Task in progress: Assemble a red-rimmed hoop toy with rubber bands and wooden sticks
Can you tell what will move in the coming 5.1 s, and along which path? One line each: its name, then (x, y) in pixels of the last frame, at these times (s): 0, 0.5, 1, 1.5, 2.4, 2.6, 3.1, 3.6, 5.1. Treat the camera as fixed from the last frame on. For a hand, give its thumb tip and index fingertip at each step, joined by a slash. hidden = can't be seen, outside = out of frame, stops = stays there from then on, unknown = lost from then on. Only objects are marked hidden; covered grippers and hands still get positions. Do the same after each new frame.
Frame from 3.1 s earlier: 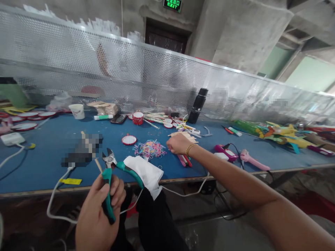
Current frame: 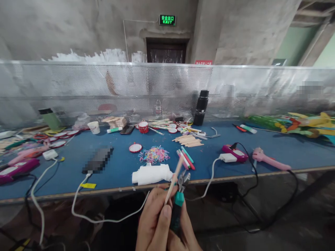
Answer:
green-handled cutting pliers: (180, 192) (204, 176) (179, 179) (171, 207) (171, 202) (172, 195) (175, 169) (176, 162) (173, 159)
long thin wooden stick: (173, 181) (161, 194) (161, 208) (149, 197) (155, 195) (158, 187) (165, 161) (132, 173) (132, 173)
left hand: (169, 206)/(172, 193) (145, 215)/(152, 199) (152, 218)/(156, 217) (142, 204)/(150, 197) (148, 199)/(157, 191) (150, 192)/(158, 185) (163, 162)/(164, 161) (164, 156)/(165, 157) (161, 155)/(162, 159)
right hand: (159, 227)/(170, 187) (178, 185)/(183, 173) (159, 203)/(163, 185) (179, 241)/(167, 194) (174, 233)/(165, 191) (173, 225)/(164, 191) (177, 188)/(175, 182) (177, 179)/(176, 174) (173, 173)/(174, 169)

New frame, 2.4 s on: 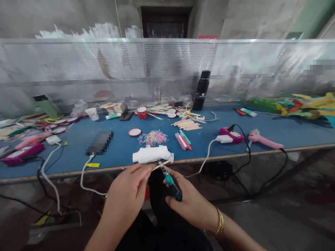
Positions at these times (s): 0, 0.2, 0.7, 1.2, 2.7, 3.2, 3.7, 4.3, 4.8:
green-handled cutting pliers: (167, 176) (168, 171) (170, 150) (172, 146) (170, 142) (171, 140) (172, 141) (176, 142) (187, 127)
long thin wooden stick: (152, 169) (155, 164) (160, 146) (128, 160) (130, 159) (125, 155) (127, 154) (127, 156) (131, 142)
left hand: (146, 172)/(155, 166) (148, 167)/(155, 162) (160, 142)/(161, 141) (161, 137)/(163, 138) (159, 137)/(160, 141) (151, 134)/(153, 138) (151, 134)/(156, 135) (155, 136)/(157, 136) (158, 136)/(160, 138)
right hand: (170, 198)/(162, 167) (169, 192)/(161, 167) (173, 165)/(171, 159) (173, 157)/(173, 153) (170, 153)/(171, 149) (170, 151)/(169, 146) (172, 155)/(169, 147) (177, 155)/(177, 152) (184, 135)/(188, 127)

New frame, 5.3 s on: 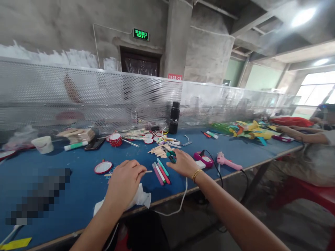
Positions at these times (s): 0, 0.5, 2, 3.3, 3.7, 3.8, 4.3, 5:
green-handled cutting pliers: (170, 153) (169, 155) (180, 154) stops
long thin wooden stick: (145, 172) (138, 154) (125, 157) stops
white paper tissue: (137, 198) (137, 198) (137, 198) (137, 198) (137, 198) (137, 198) (137, 198) (124, 202)
short wooden stick piece: hidden hidden hidden hidden hidden hidden (128, 191) (114, 178)
left hand: (144, 171)/(146, 172) (144, 153)/(143, 145) unknown
right hand: (168, 163)/(172, 153) (167, 162)/(171, 151) (159, 135)/(161, 132) (160, 131)/(162, 129) (149, 133)/(150, 135) (143, 147)/(144, 150) (130, 183)/(134, 194) (124, 199)/(129, 184)

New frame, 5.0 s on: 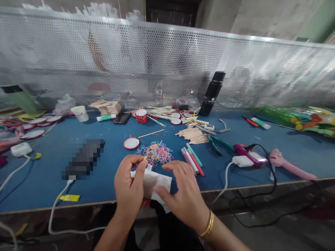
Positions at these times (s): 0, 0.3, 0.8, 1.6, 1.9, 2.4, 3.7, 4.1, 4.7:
short wooden stick piece: (144, 159) (141, 160) (158, 155) (161, 158) (160, 157) (160, 161) (159, 162) (151, 162) (149, 165)
pink hot glue gun: (286, 164) (286, 164) (286, 164) (286, 164) (286, 164) (286, 164) (301, 159) (328, 177) (200, 191)
left hand: (145, 160)/(145, 161) (141, 162)/(142, 161) (158, 158)/(157, 157) (161, 161)/(159, 159) (162, 161)/(159, 155) (161, 163)/(156, 153) (161, 166)/(157, 156) (149, 166)/(151, 157) (146, 170)/(152, 160)
right hand: (156, 184)/(161, 169) (161, 190)/(155, 180) (169, 163)/(167, 155) (162, 166)/(161, 154) (161, 164)/(159, 161) (164, 163)/(158, 159) (305, 163)/(299, 165) (292, 186)/(257, 177) (208, 202)/(182, 206)

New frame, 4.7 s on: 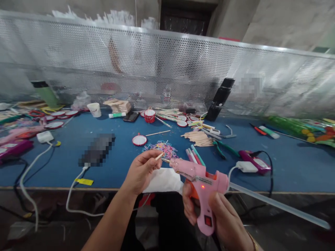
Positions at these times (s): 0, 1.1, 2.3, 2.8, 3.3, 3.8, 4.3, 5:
right hand: (210, 191)/(185, 195) (207, 188)/(185, 198) (208, 185)/(191, 202) (208, 186)/(192, 204) (207, 189)/(192, 207) stops

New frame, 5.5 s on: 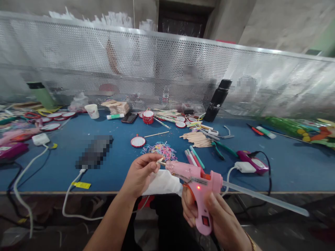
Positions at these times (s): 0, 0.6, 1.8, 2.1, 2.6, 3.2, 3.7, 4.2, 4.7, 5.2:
short wooden stick piece: (160, 160) (157, 160) (157, 154) (157, 158) (154, 160) (150, 165) (151, 159) (157, 159) stops
pink hot glue gun: (200, 183) (211, 181) (286, 162) (284, 172) stops
red-rimmed white hoop: (138, 142) (138, 142) (138, 142) (138, 142) (138, 142) (134, 142) (175, 148) (178, 186) (175, 188) (174, 188)
left hand: (157, 164)/(160, 158) (155, 161)/(160, 156) (154, 156)/(158, 151) (153, 160)/(158, 154) (150, 164)/(156, 156) (149, 168)/(152, 161) (147, 163)/(153, 156) (154, 162)/(155, 156) stops
right hand: (207, 192)/(191, 212) (216, 194)/(190, 186) (297, 167)/(287, 162) (293, 169)/(283, 166) (174, 141)/(175, 134) (127, 147)/(138, 140) (170, 158)/(173, 135) (178, 198)/(185, 170) (176, 201)/(182, 173) (174, 202)/(180, 174)

